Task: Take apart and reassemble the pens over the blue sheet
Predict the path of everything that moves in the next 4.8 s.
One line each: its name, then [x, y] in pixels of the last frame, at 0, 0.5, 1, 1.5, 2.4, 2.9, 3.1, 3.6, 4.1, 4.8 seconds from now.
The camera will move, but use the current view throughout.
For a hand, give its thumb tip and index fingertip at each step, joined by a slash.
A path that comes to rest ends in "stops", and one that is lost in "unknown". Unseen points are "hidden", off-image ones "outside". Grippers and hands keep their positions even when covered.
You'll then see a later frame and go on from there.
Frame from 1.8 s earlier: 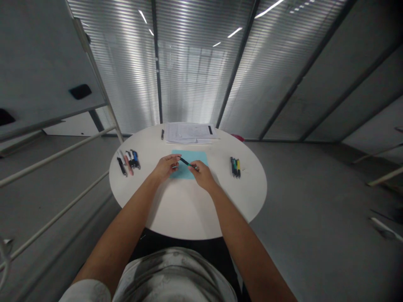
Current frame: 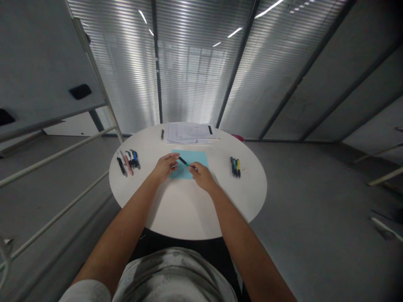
green and black pen: [188, 164] [187, 164] [186, 163] [190, 158] [207, 162] [208, 162] [210, 166] [203, 162] stops
left hand: [180, 157]/[179, 155] [179, 157]/[178, 155] [177, 155]/[177, 154] [177, 156]/[176, 155] [173, 167]/[176, 164] stops
right hand: [189, 168]/[189, 169] [191, 168]/[190, 170] [190, 168]/[189, 169] [201, 157]/[197, 158] [224, 155]/[214, 162] [226, 153]/[214, 160] [215, 151]/[208, 158] [198, 158]/[196, 160] unknown

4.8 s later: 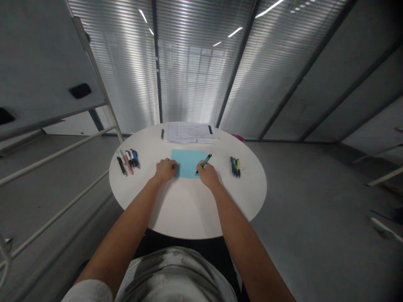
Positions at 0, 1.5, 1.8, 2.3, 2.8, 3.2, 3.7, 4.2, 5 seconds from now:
green and black pen: [204, 164] [199, 161] [199, 162] [200, 156] [217, 155] [224, 159] [224, 161] [224, 163] [228, 163]
right hand: [199, 164]/[197, 172] [212, 154]/[197, 158] [211, 153]/[199, 160] [216, 153]/[199, 155] [220, 152]/[216, 154] [221, 160]/[222, 161] [226, 166]/[227, 160] [229, 166]/[228, 163] [232, 167]/[231, 166]

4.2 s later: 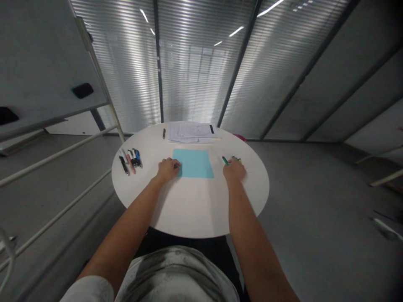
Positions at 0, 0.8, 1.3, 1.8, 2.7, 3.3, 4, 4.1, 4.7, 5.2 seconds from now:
green and black pen: [226, 162] [230, 162] [232, 165] [234, 168] stops
blue and black pen: [139, 158] [139, 158] [139, 158] [139, 158] [142, 157] [144, 156] [150, 153] [154, 152] [167, 152] [195, 155]
left hand: [177, 167]/[179, 165] [177, 168]/[179, 165] [177, 167]/[179, 165] [173, 162]/[174, 161] [166, 160]/[164, 162] [165, 160]/[163, 161] [165, 159]/[164, 161] [165, 158]/[165, 159] [162, 156]/[163, 155] [181, 157]/[181, 158]
right hand: [231, 165]/[230, 162] [234, 166]/[233, 165] [226, 161]/[225, 160] [203, 169]/[201, 169] [203, 169]/[200, 169] [203, 169]/[201, 169] [202, 169]/[201, 169] [203, 169]/[201, 169] [202, 169]/[201, 169] [207, 155]/[206, 157]

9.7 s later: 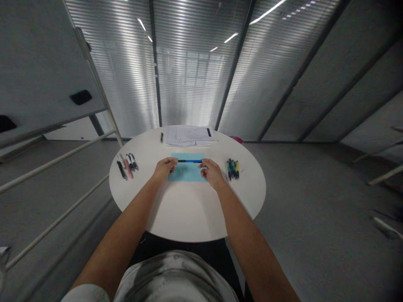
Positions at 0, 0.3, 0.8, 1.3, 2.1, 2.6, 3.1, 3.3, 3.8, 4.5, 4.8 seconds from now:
left hand: [178, 162]/[177, 162] [179, 162]/[178, 162] [177, 160]/[176, 164] [177, 158]/[175, 163] [177, 159]/[176, 163] [177, 159]/[176, 163] [178, 160]/[176, 163] [178, 159]/[176, 163] [177, 159]/[175, 162] [172, 158]/[171, 160] [169, 157]/[168, 158]
right hand: [203, 160]/[202, 162] [201, 160]/[200, 163] [200, 160]/[202, 159] [199, 160]/[199, 163] [198, 162]/[199, 161] [198, 162]/[198, 163] [198, 162]/[197, 163] [195, 164]/[198, 162] [198, 161]/[198, 163] [204, 158]/[202, 163] [208, 157]/[206, 161]

